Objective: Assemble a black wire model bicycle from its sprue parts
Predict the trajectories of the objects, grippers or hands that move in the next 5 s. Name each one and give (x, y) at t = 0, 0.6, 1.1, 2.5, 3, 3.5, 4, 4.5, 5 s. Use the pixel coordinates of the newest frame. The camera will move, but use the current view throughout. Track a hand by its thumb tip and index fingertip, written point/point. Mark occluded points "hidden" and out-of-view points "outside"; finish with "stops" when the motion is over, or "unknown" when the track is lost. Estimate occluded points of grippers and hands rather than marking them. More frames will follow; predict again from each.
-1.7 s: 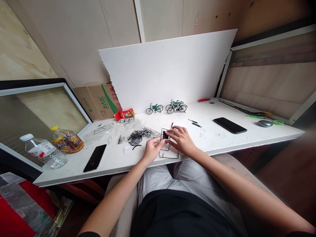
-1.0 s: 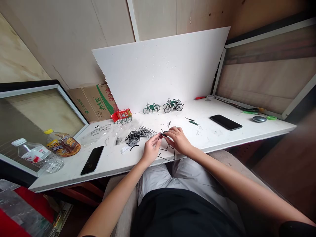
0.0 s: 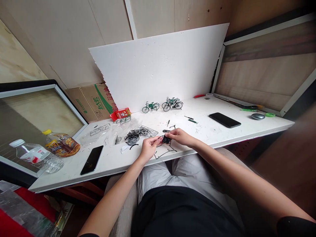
small black square plastic part: (166, 140) (165, 131) (163, 133) (164, 139) (163, 138) (162, 139) (160, 140) (163, 136) (164, 137)
right hand: (164, 134)/(166, 142) (164, 136)/(165, 129) (164, 137)/(161, 130) (164, 138)/(164, 138) (166, 138)/(165, 142) (165, 139)/(164, 141) (163, 142)/(157, 134) (166, 137)/(161, 136) (166, 135)/(163, 136)

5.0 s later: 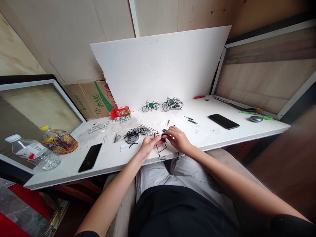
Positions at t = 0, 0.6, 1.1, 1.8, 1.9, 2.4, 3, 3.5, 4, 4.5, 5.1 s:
right hand: (166, 135)/(163, 136) (165, 132)/(164, 130) (163, 139)/(161, 134) (165, 134)/(162, 131) (166, 134)/(161, 130) (165, 136)/(161, 132) (162, 140)/(163, 135) (164, 133)/(164, 139) (165, 131)/(165, 131) (164, 136)/(162, 129) (165, 136)/(167, 126)

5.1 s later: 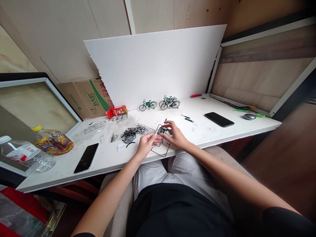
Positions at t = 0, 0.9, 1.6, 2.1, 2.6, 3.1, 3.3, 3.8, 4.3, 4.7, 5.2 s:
thin black rectangular sprue frame: (161, 142) (163, 144) (163, 142) (161, 142) (163, 144) (160, 149) (160, 149) (160, 148) (160, 144) stops
small black square plastic part: (161, 131) (163, 132) (163, 131) (162, 132) (161, 133) (157, 135) (157, 135) (158, 138) (160, 134) (161, 133) (163, 133)
left hand: (158, 133)/(160, 136) (160, 136)/(162, 137) (160, 135)/(161, 136) (159, 134)/(160, 136) (159, 134)/(160, 136) (157, 133)/(156, 135) (157, 133)/(155, 136) (157, 132)/(156, 135) (158, 133)/(156, 135) (161, 137)/(159, 135) (163, 140)/(161, 134)
right hand: (162, 134)/(164, 124) (163, 132)/(160, 129) (165, 128)/(163, 126) (163, 130)/(163, 131) (162, 134)/(162, 134) (158, 138)/(156, 139) (157, 140)/(155, 141) (159, 135)/(158, 136) (163, 133)/(157, 131) (164, 133)/(158, 133) (166, 130)/(161, 130)

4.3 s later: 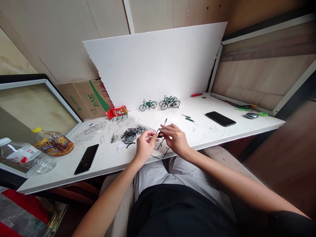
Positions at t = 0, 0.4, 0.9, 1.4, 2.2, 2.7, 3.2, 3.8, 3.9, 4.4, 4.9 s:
left hand: (158, 133)/(156, 135) (162, 138)/(159, 135) (163, 141)/(162, 135) (162, 139)/(161, 134) (161, 137)/(161, 133) (157, 137)/(160, 136) (157, 138)/(162, 135) (157, 136)/(160, 136) (158, 136)/(159, 137) (156, 133)/(155, 137) (153, 130)/(154, 132)
right hand: (163, 133)/(157, 131) (164, 133)/(158, 134) (167, 130)/(161, 130) (163, 135)/(156, 130) (162, 130)/(161, 137) (162, 131)/(161, 139) (157, 141)/(158, 140) (158, 139)/(156, 141) (158, 140)/(156, 141) (161, 141)/(154, 144) (160, 134)/(160, 133)

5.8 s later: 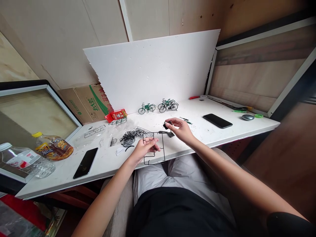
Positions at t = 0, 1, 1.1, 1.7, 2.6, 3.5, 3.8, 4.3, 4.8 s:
thin black rectangular sprue frame: (154, 147) (158, 137) (159, 137) (122, 116) (120, 123) stops
black sprue with bicycle parts: (130, 137) (130, 137) (130, 137) (130, 137) (127, 135) (121, 130) (113, 134) (101, 135) (101, 138)
left hand: (158, 140)/(157, 141) (146, 131)/(151, 134) (147, 133)/(150, 136) (112, 114)/(119, 117) (130, 138)/(127, 135) (113, 136)/(116, 133) (106, 134)/(107, 133) (94, 134)/(94, 133) (95, 134)/(97, 132)
right hand: (166, 124)/(165, 122) (163, 132)/(164, 138) (164, 130)/(165, 136) (164, 129)/(166, 135) (162, 135)/(165, 140) (162, 136)/(165, 141) (162, 136)/(164, 141) (163, 137)/(165, 142) (163, 140)/(165, 144)

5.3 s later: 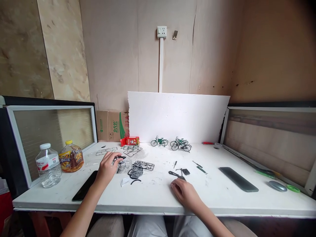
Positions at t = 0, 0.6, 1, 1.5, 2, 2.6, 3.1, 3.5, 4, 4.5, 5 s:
black sprue with bicycle parts: (121, 163) (120, 166) (123, 167) (132, 167) (151, 178) (162, 172) (159, 177) (162, 173) (161, 170) (163, 170) (162, 166)
left hand: (120, 158)/(122, 156) (125, 159)/(121, 156) (123, 161)/(125, 159) (136, 157)/(134, 158) (156, 168)/(155, 166) (172, 164)/(166, 164) (167, 167)/(164, 170) (166, 164)/(165, 168) (167, 163)/(164, 164) (171, 167)/(168, 157) (168, 163)/(165, 163)
right hand: (173, 184)/(174, 191) (173, 185)/(175, 192) (173, 185)/(175, 192) (173, 184)/(172, 188) (165, 168)/(160, 168) (171, 168)/(170, 168) (167, 172)/(170, 175) (167, 172)/(173, 173) (166, 166)/(172, 168) (167, 165)/(173, 168) (166, 164)/(170, 167)

